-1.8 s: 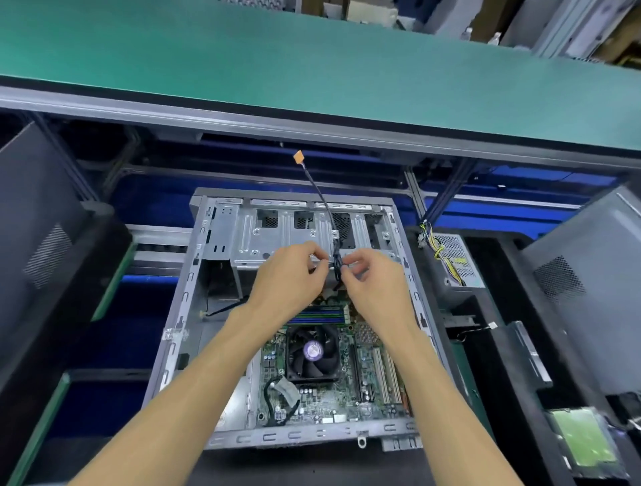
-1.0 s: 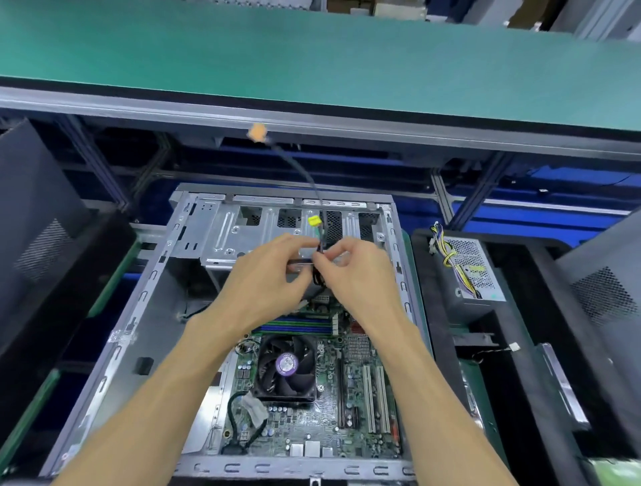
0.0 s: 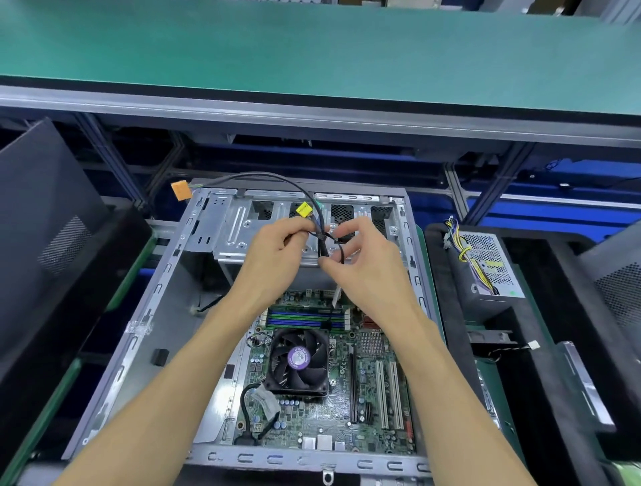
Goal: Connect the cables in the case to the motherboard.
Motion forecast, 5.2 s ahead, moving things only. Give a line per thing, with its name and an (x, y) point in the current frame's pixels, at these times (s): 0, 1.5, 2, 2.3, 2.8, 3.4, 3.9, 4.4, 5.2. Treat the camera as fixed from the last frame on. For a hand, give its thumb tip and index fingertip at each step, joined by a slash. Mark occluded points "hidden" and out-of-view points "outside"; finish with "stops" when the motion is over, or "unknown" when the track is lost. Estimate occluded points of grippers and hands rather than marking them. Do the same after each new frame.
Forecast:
black cable with orange connector: (280, 177) (264, 213) (309, 197) (313, 213) (345, 163) (369, 178) (342, 176) (306, 191) (250, 313)
black cable with yellow connector: (317, 228) (326, 230) (339, 230) (333, 236) (360, 236) (382, 227) (359, 252) (355, 249) (299, 312)
thin cable with green connector: (319, 215) hidden hidden (312, 215) (368, 209) (368, 236) (280, 298) stops
black cable with white label and black plug: (338, 291) (325, 247) (278, 198) (278, 245) (239, 233) (294, 214) (309, 212) (285, 208) (293, 259)
left hand: (301, 229)/(323, 228) (328, 231)/(312, 255) (278, 192)/(293, 209) (288, 192)/(315, 190) (233, 201)/(250, 182) (274, 216)/(272, 223) (293, 230)/(292, 235) (279, 220)/(273, 229) (310, 231)/(320, 255)
right hand: (322, 258)/(333, 234) (328, 240)/(321, 243) (335, 234)/(327, 230) (335, 243)/(324, 244) (370, 226)/(379, 229) (355, 229)/(371, 221) (358, 213)/(345, 234) (351, 216)/(371, 235) (300, 302)/(285, 295)

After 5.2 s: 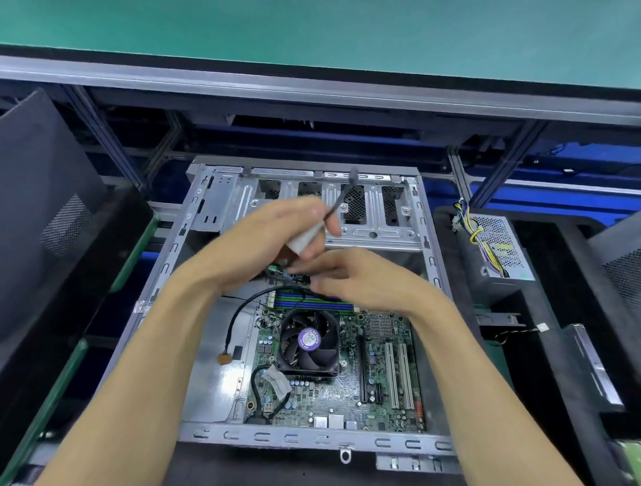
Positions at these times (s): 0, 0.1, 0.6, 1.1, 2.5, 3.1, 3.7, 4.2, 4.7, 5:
black cable with yellow connector: (316, 291) (341, 306) stops
black cable with white label and black plug: (307, 236) (312, 249) (324, 220) (327, 204) (333, 207) (377, 289) (341, 264) (356, 255) stops
left hand: (325, 208)/(335, 233) (326, 228)/(333, 248) (313, 221)/(313, 239) (333, 211)/(340, 191) (353, 215)/(349, 192) (385, 299)/(383, 288) (403, 279)/(398, 268) (408, 286)/(404, 277) (411, 289)/(403, 279) (412, 287)/(405, 271)
right hand: (311, 283)/(296, 276) (322, 262)/(311, 270) (353, 206)/(351, 214) (362, 201)/(345, 204) (357, 206)/(352, 203) (432, 199)/(424, 198) (417, 236)/(430, 211) stops

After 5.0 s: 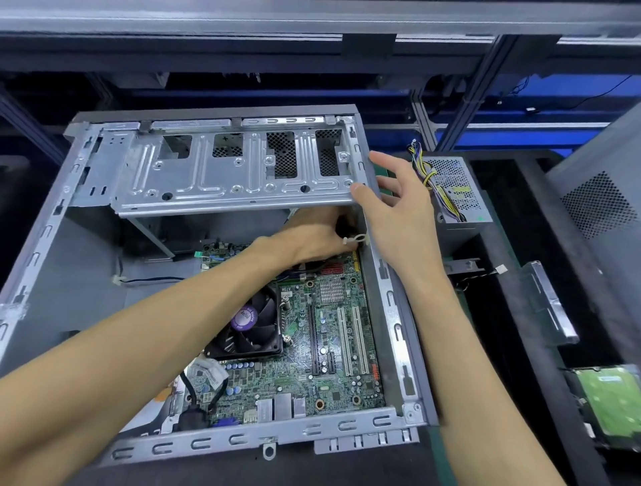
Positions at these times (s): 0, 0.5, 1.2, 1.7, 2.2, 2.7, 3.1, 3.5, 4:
thin cable with green connector: (214, 258) (214, 258) (214, 258) (214, 258) (214, 258) (203, 255) (198, 241) (216, 244) (217, 245)
black cable with white label and black plug: (292, 214) (293, 216) (290, 215) (285, 217) (271, 233) stops
left hand: (363, 244)/(356, 228) (356, 250)/(352, 233) (342, 229)/(350, 222) (342, 235)/(348, 226) (173, 273)/(188, 251) (178, 260)/(170, 264) (182, 248)/(185, 246) (145, 310)/(166, 316) (146, 308)/(158, 317)
right hand: (356, 184)/(368, 152) (356, 184)/(368, 152) (355, 184)/(368, 151) (355, 185)/(368, 152) (242, 194)/(235, 203) (209, 261)/(210, 251) (184, 248)/(190, 248) (202, 251)/(205, 250) (203, 253)/(203, 249)

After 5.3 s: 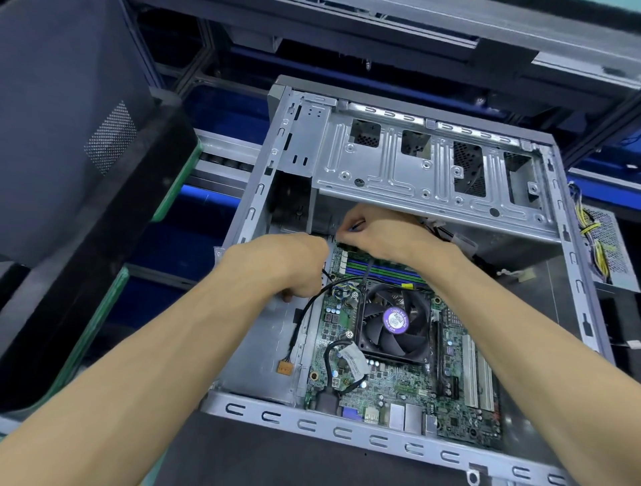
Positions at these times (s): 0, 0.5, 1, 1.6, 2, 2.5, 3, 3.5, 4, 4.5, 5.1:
black cable with orange connector: (317, 295) (317, 295) (317, 295) (317, 295) (317, 295) (317, 295) (317, 295) (317, 295) (331, 281) (360, 254) (315, 279)
black cable with yellow connector: (421, 288) (421, 288) (421, 288) (421, 288) (421, 288) (421, 288) (421, 288) (421, 288) (432, 287) (449, 286) (430, 283)
thin cable with green connector: (353, 227) (351, 232) (354, 223) (355, 223) (356, 223) (353, 231) (357, 239) (416, 244) stops
left hand: (293, 276)/(306, 284) (293, 275)/(305, 286) (290, 274)/(302, 286) (296, 271)/(307, 280) (296, 270)/(307, 281) (291, 276)/(301, 286) (317, 258)/(333, 261) (394, 251)/(389, 243) (432, 269)/(452, 281) (450, 220)/(472, 227) (386, 269)/(398, 294)
right hand: (342, 242)/(349, 243) (335, 238)/(344, 244) (338, 230)/(342, 231) (335, 234)/(345, 233) (334, 235)/(344, 235) (336, 241)/(346, 245) (368, 244)/(358, 238) (569, 177)/(529, 203) (534, 200)/(513, 228) (473, 237)/(468, 247) (473, 251)/(476, 270)

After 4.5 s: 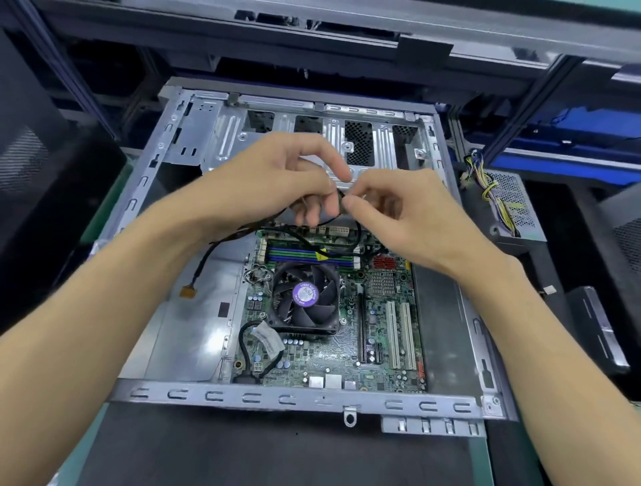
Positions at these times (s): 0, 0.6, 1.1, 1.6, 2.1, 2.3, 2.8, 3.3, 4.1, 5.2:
black cable with orange connector: (240, 230) (221, 268) (225, 308) (234, 291) (246, 283) (244, 281) (241, 266) (241, 359) stops
black cable with yellow connector: (343, 253) (340, 257) (365, 257) (341, 244) (347, 215) (338, 240) (366, 258) (371, 257) (393, 213) (412, 223)
left hand: (324, 188)/(341, 191) (289, 248)/(302, 270) (342, 253)/(353, 253) (352, 242)/(347, 249) (335, 247)/(333, 228) (338, 234)/(346, 244) (350, 244)/(346, 237) (373, 269)/(386, 250) (378, 210)/(400, 207) (410, 258)/(399, 253)
right hand: (347, 200)/(348, 211) (360, 217)/(366, 235) (410, 163)/(387, 180) (410, 161)/(389, 177) (405, 167)/(384, 181) (401, 168)/(380, 182) (387, 175)/(373, 193) (434, 150)/(407, 163) (426, 152)/(404, 164) (466, 186)/(446, 177)

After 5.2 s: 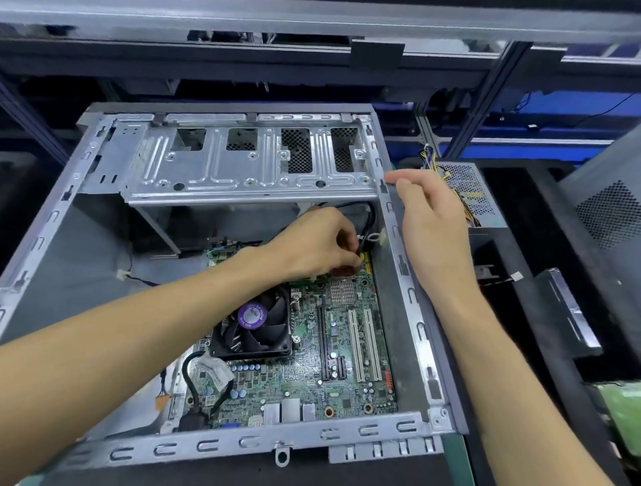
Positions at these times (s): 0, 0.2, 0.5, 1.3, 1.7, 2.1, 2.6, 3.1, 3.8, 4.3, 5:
left hand: (365, 263)/(354, 259) (356, 259)/(343, 255) (355, 257)/(339, 253) (363, 258)/(352, 247) (375, 249)/(364, 246) (374, 250)/(363, 247) (372, 248)/(365, 247) (371, 250)/(359, 251) (373, 249)/(366, 237) (372, 248)/(369, 235) (305, 241)/(350, 238)

